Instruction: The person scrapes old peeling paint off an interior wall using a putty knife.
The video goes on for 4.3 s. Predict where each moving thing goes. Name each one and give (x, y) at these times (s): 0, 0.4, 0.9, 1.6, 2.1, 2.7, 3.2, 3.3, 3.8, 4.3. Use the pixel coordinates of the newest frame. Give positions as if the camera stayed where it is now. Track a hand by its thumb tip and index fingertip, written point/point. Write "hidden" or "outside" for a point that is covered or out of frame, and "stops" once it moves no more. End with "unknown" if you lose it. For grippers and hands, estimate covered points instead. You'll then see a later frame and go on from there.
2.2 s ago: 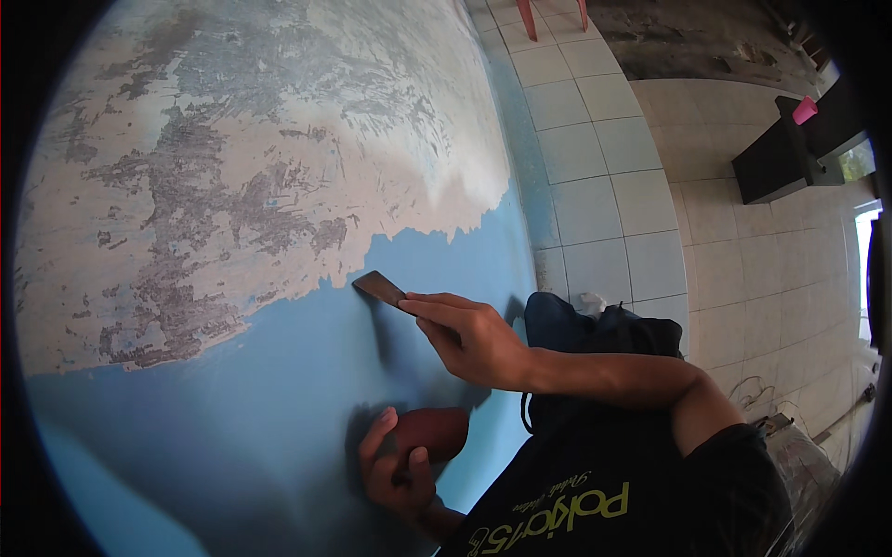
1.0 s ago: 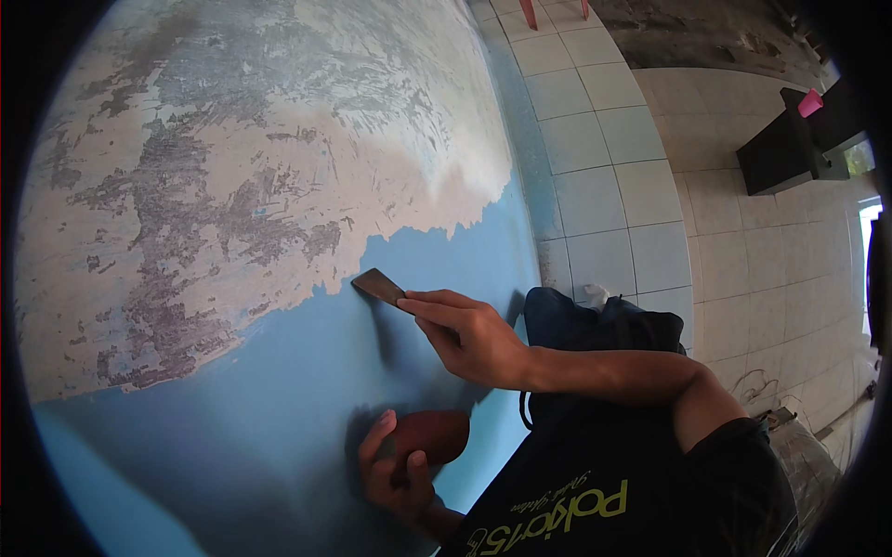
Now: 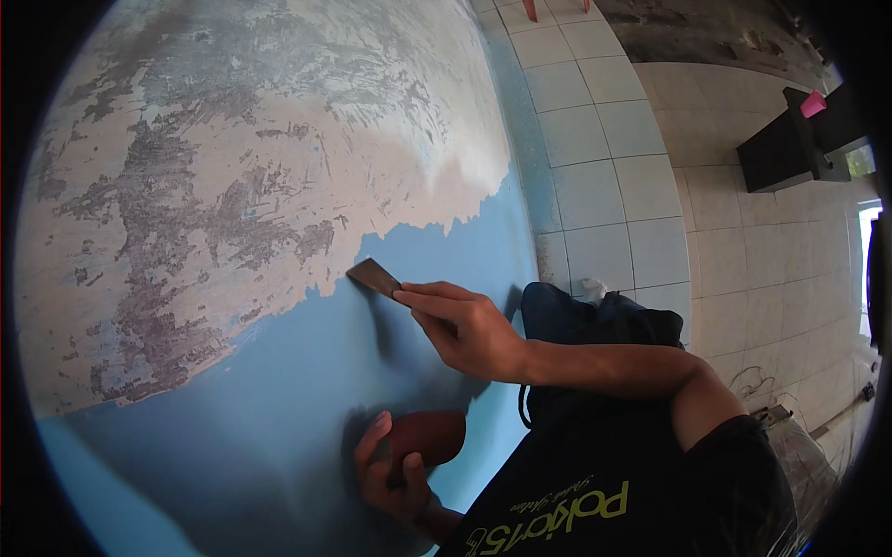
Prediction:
metal putty knife: (387, 285) (383, 303) (383, 308) (382, 297) (383, 306) (385, 302) (384, 296) (386, 294) (388, 299) (382, 281)

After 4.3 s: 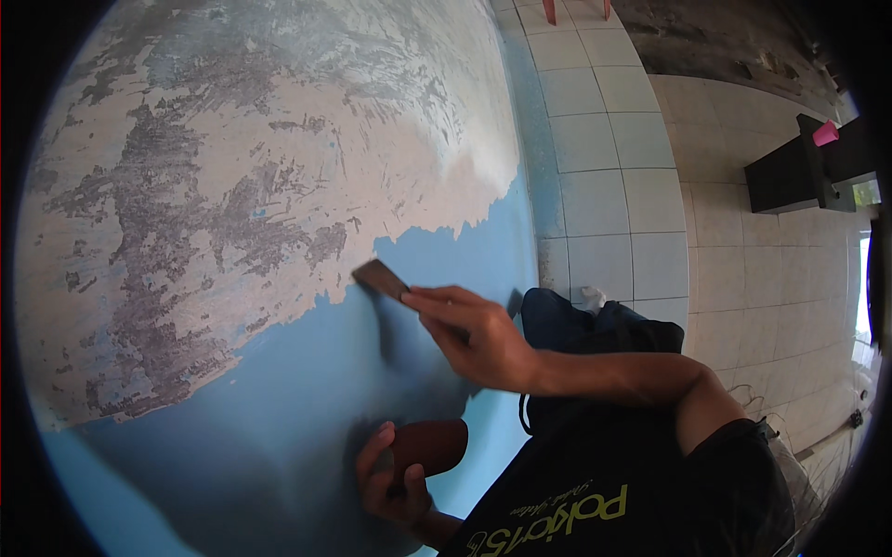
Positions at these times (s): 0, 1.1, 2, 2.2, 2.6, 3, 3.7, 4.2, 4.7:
metal putty knife: (394, 287) (393, 298) (391, 306) (388, 276) (394, 305) (400, 276) stops
right hand: (427, 319)/(408, 296) (431, 340)/(406, 312) (426, 343)/(403, 317) (427, 327)/(403, 300) (428, 338)/(405, 311) (430, 318)/(410, 294) stops

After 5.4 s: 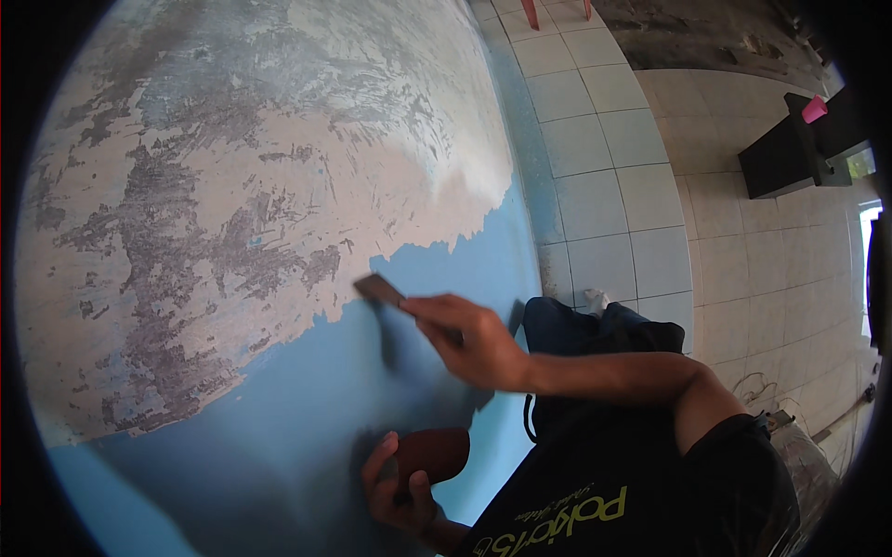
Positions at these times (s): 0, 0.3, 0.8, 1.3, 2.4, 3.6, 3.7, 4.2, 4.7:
metal putty knife: (394, 298) (392, 294) (392, 306) (395, 293) (391, 280) (393, 297) (395, 290) (397, 297) (395, 281)
left hand: (421, 479)/(409, 462) (420, 479)/(409, 465) (427, 474)/(391, 473) (426, 475)/(400, 470) (425, 473)/(403, 476) (423, 478)/(388, 474) (429, 474)/(391, 469) stops
right hand: (421, 329)/(403, 304) (423, 318)/(404, 293) (422, 331)/(403, 307) (423, 327)/(404, 303) (421, 310)/(402, 285) (423, 326)/(405, 302) (424, 327)/(405, 304) (426, 330)/(404, 308) (425, 317)/(406, 293)

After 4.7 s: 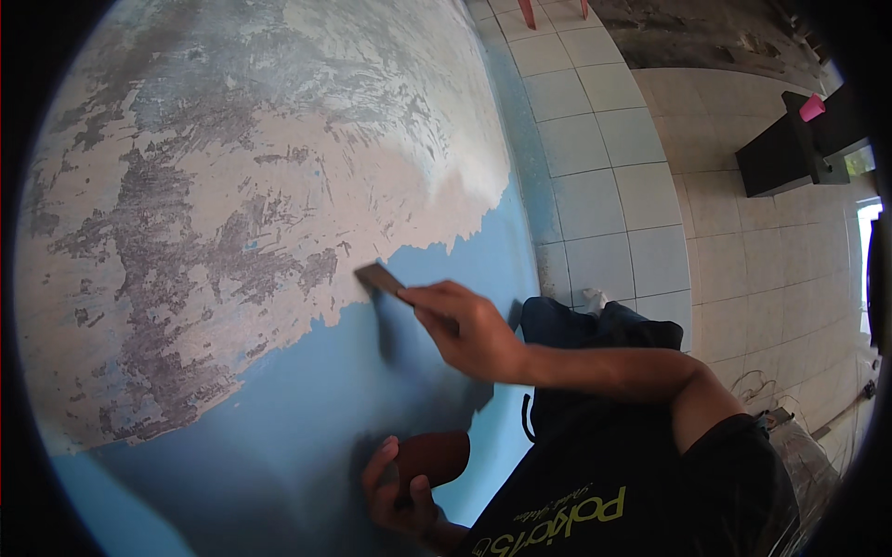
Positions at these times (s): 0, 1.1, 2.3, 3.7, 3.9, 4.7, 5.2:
metal putty knife: (392, 285) (393, 295) (396, 290) (529, 378) (535, 406) (529, 451) (553, 438)
reddish-brown sandpaper sheet: (432, 457) (433, 459) (434, 459) (529, 389) (516, 393) (482, 448) (498, 431)
left hand: (425, 476)/(399, 473) (427, 479)/(390, 476) (426, 480)/(401, 475) (492, 384)/(507, 372) (484, 398)/(499, 379) (474, 471)/(475, 437) (483, 458)/(483, 426)
right hand: (423, 321)/(403, 297) (422, 327)/(404, 304) (424, 313)/(408, 291) (571, 395)/(544, 373) (583, 421)/(548, 410) (562, 464)/(536, 436) (581, 444)/(567, 425)

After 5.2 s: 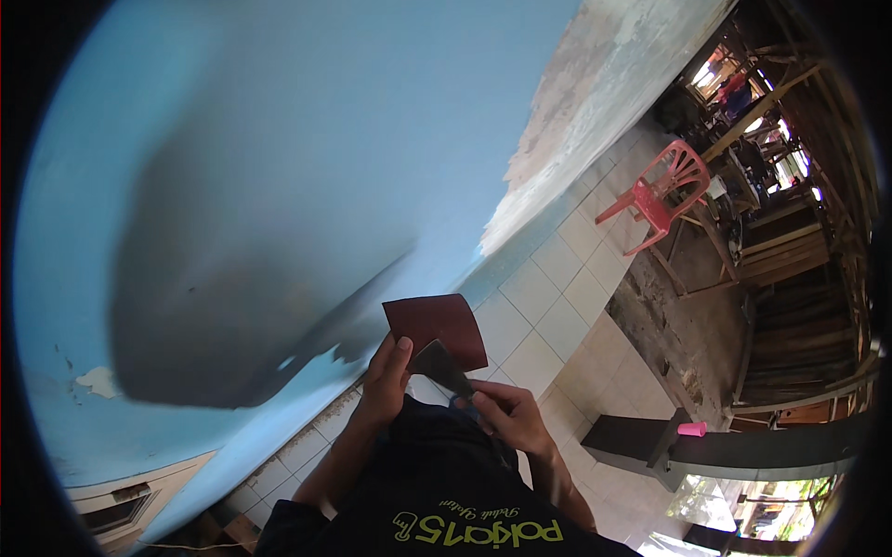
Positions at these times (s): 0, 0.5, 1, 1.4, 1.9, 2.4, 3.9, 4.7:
metal putty knife: (453, 377) (493, 368) (484, 349) (480, 346) (457, 359) (457, 344) (464, 353) (461, 330)
reddish-brown sandpaper sheet: (433, 330) (462, 330) (443, 336) (439, 326) (412, 325) (413, 314) (417, 315) (414, 309)
left hand: (401, 337)/(418, 319) (447, 350)/(442, 321) (439, 333)/(460, 327) (433, 329)/(455, 322) (391, 334)/(410, 312) (406, 327)/(417, 307) (397, 314)/(415, 298) (410, 319)/(416, 302)
right hand: (479, 394)/(467, 379) (511, 382)/(495, 373) (509, 363)/(493, 369) (500, 358)/(485, 368) (479, 373)/(462, 376) (471, 384)/(468, 352) (486, 370)/(465, 379) (474, 371)/(472, 339)

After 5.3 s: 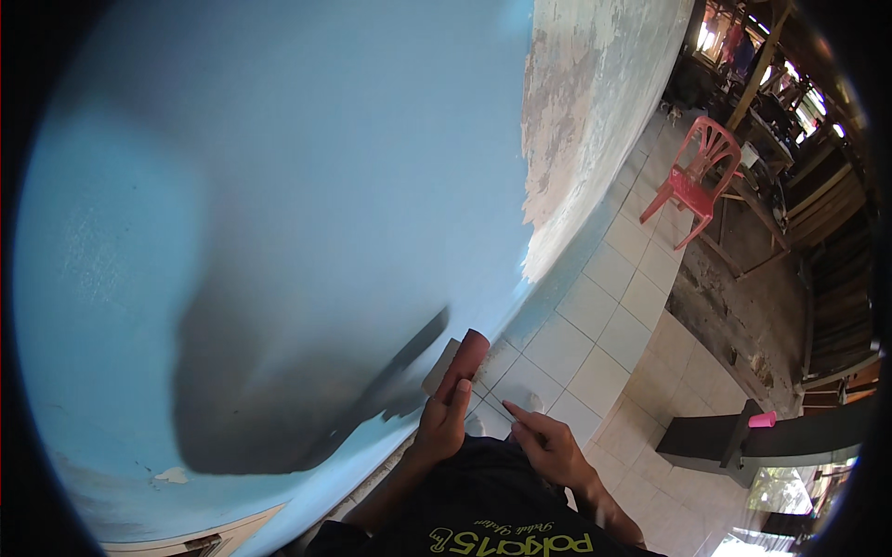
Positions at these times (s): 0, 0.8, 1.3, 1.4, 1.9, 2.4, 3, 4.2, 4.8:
metal putty knife: (496, 400) (516, 403) (543, 384) (549, 379) (550, 370) (556, 368) (557, 360) (574, 359) (580, 365)
reddish-brown sandpaper sheet: (463, 366) (471, 371) (497, 358) (499, 355) (498, 350) (499, 352) (506, 355) (516, 347) (519, 352)
left hand: (461, 385)/(466, 363) (474, 384)/(479, 364) (506, 369)/(500, 355) (507, 367)/(501, 354) (507, 363)/(498, 350) (496, 357)/(497, 345) (511, 362)/(507, 354) (527, 355)/(518, 354) (529, 364)/(519, 359)
right hand: (515, 429)/(507, 402) (528, 428)/(520, 403) (566, 406)/(554, 386) (568, 400)/(556, 384) (572, 388)/(559, 374) (584, 380)/(565, 369) (567, 382)/(561, 363) (592, 369)/(579, 359) (595, 374)/(582, 362)

